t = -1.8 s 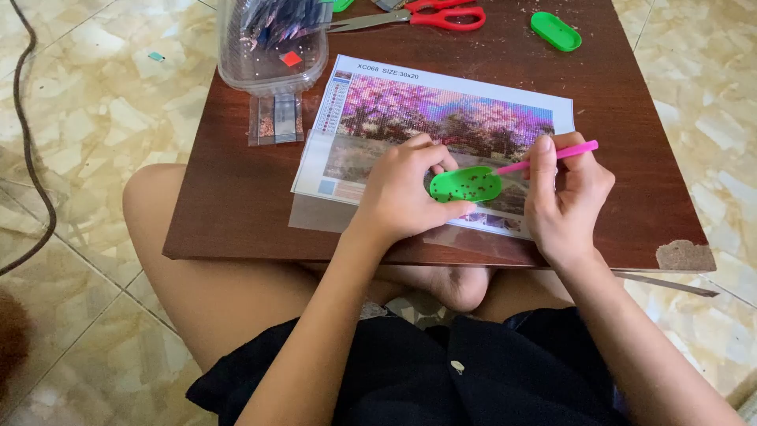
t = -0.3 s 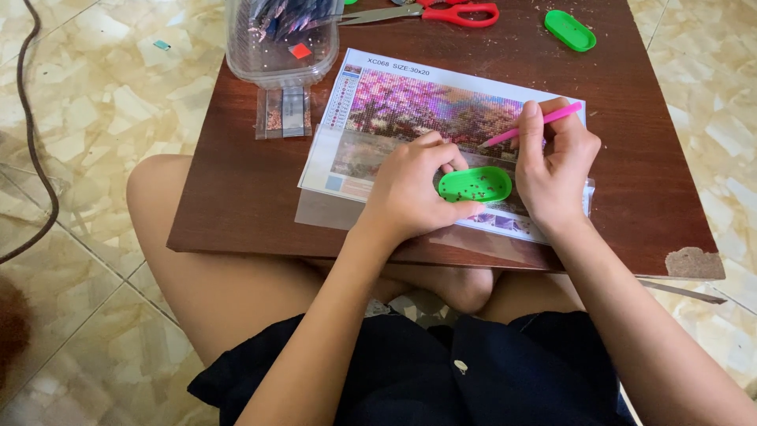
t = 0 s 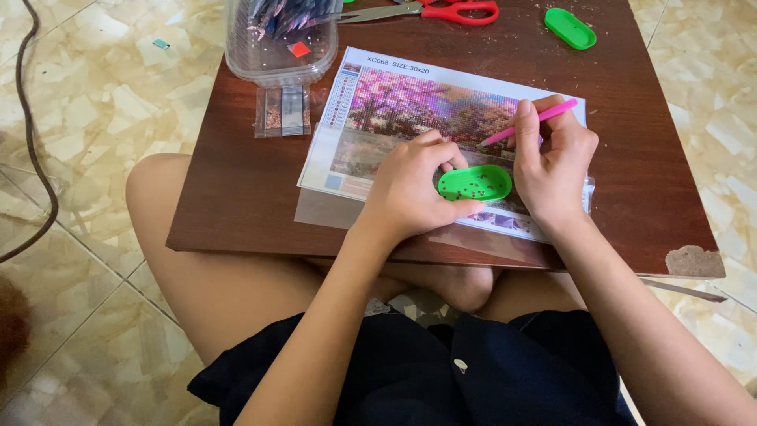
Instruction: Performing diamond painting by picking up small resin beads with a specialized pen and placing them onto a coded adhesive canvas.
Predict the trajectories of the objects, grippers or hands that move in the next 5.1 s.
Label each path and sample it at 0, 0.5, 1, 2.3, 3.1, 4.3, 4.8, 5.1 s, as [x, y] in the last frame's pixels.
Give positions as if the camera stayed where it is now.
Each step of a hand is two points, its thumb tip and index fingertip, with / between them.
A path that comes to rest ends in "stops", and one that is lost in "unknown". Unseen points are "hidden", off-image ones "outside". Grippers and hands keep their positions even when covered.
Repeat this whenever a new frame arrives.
pink diamond painting pen: [528, 123] [528, 124] [544, 156] [535, 126] [544, 151] [527, 124] [517, 100] [567, 115]
right hand: [530, 100]/[515, 123] [529, 100]/[514, 121] [548, 133]/[527, 157] [537, 104]/[522, 127] [545, 127]/[534, 159] [526, 102]/[515, 125] [505, 78]/[512, 110] [553, 97]/[531, 100]

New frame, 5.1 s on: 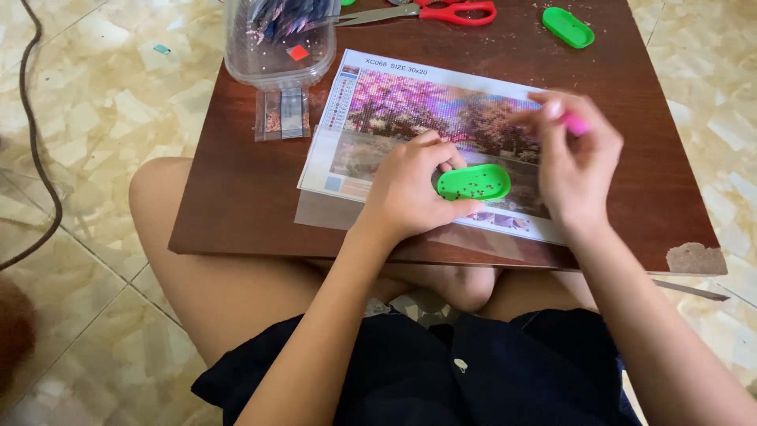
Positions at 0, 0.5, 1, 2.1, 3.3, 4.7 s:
pink diamond painting pen: [565, 117] [514, 147] [515, 142] [533, 134] [588, 149] [578, 140]
right hand: [551, 100]/[529, 103] [500, 146]/[496, 151] [497, 142]/[489, 138] [510, 137]/[510, 144] [599, 129]/[586, 145] [583, 112]/[574, 138]

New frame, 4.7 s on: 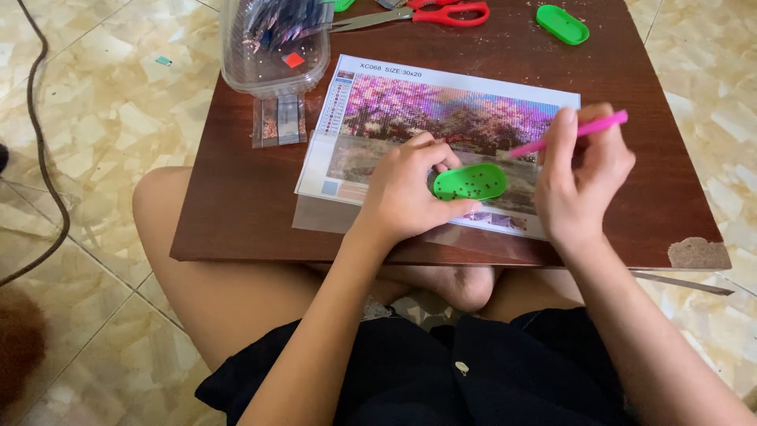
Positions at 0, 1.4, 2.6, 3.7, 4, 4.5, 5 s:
pink diamond painting pen: [565, 135] [525, 119] [551, 162] [571, 119] [574, 117] [543, 126] [535, 129]
left hand: [474, 207]/[453, 183] [468, 208]/[452, 180] [474, 208]/[452, 180] [476, 214]/[456, 186] [475, 214]/[456, 187] [477, 218]/[460, 183] [479, 223]/[456, 190]
right hand: [569, 107]/[562, 134] [526, 96]/[515, 114] [550, 140]/[545, 162] [581, 88]/[568, 115] [584, 86]/[572, 113] [540, 100]/[530, 123] [531, 104]/[524, 124]

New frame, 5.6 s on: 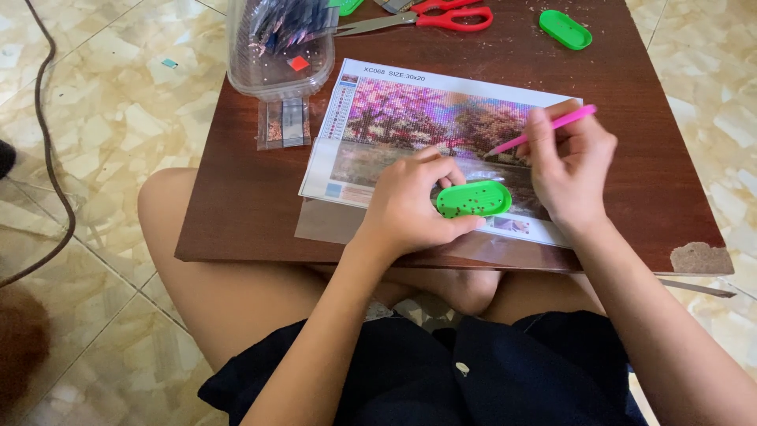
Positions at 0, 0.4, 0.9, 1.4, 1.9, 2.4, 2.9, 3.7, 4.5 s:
pink diamond painting pen: [539, 133] [548, 175] [547, 181] [543, 185] [560, 123] [535, 130] [568, 117] [523, 157] [563, 160]
right hand: [536, 108]/[528, 129] [548, 152]/[539, 171] [544, 160]/[541, 180] [539, 165]/[540, 185] [564, 95]/[554, 122] [534, 105]/[532, 130] [566, 99]/[555, 101] [502, 155]/[493, 159] [571, 149]/[533, 143]

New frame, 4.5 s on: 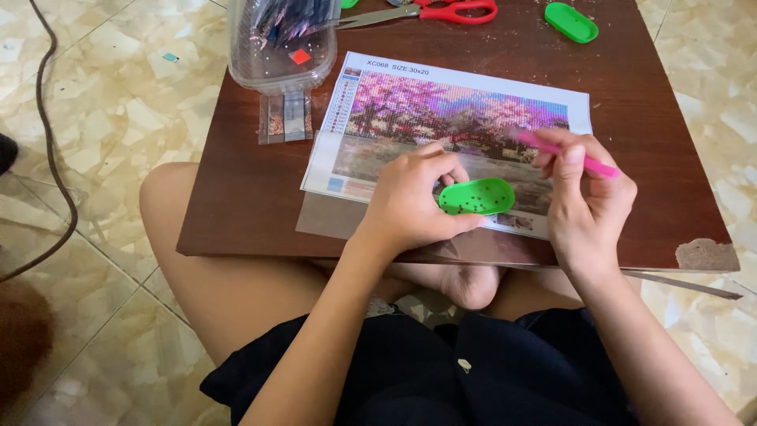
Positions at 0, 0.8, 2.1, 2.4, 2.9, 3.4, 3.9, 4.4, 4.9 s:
pink diamond painting pen: [567, 155] [589, 152] [593, 158] [592, 157] [618, 158] [639, 152] [612, 166] [624, 163] [593, 114]
green tray with dark beads: [475, 198] [477, 196] [474, 194] [466, 190] [520, 189] [519, 183] [517, 186] stops
left hand: [482, 221]/[454, 196] [484, 220]/[456, 193] [479, 217]/[456, 193] [473, 217]/[456, 182] [520, 215]/[502, 182] [521, 206]/[504, 179] stops
right hand: [575, 144]/[536, 137] [587, 132]/[562, 148] [595, 130]/[565, 146] [597, 131]/[567, 150] [624, 133]/[592, 151] [633, 134]/[598, 130] [606, 149]/[586, 173] [618, 143]/[593, 168] [588, 95]/[574, 115]

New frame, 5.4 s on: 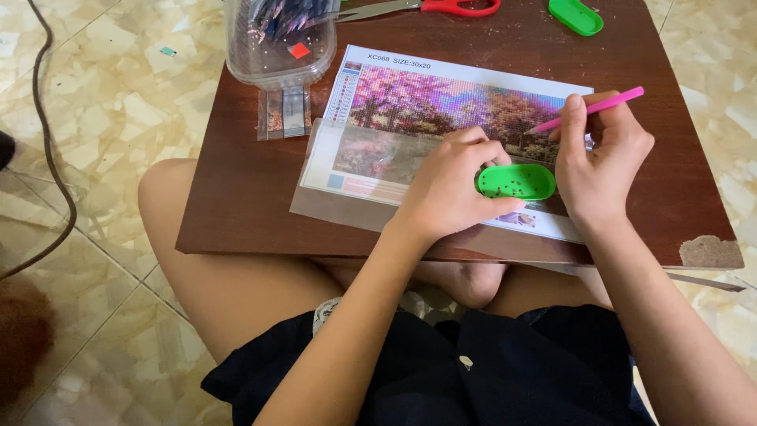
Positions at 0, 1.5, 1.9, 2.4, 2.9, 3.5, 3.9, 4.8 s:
pink diamond painting pen: [584, 111] [587, 164] [616, 133] [582, 105] [576, 107] [571, 106] [538, 87] [550, 145]
right hand: [576, 93]/[565, 121] [572, 149]/[563, 175] [605, 111]/[582, 139] [572, 87]/[565, 118] [563, 93]/[559, 117] [561, 93]/[557, 117] [521, 88]/[540, 114] [533, 132]/[549, 151]

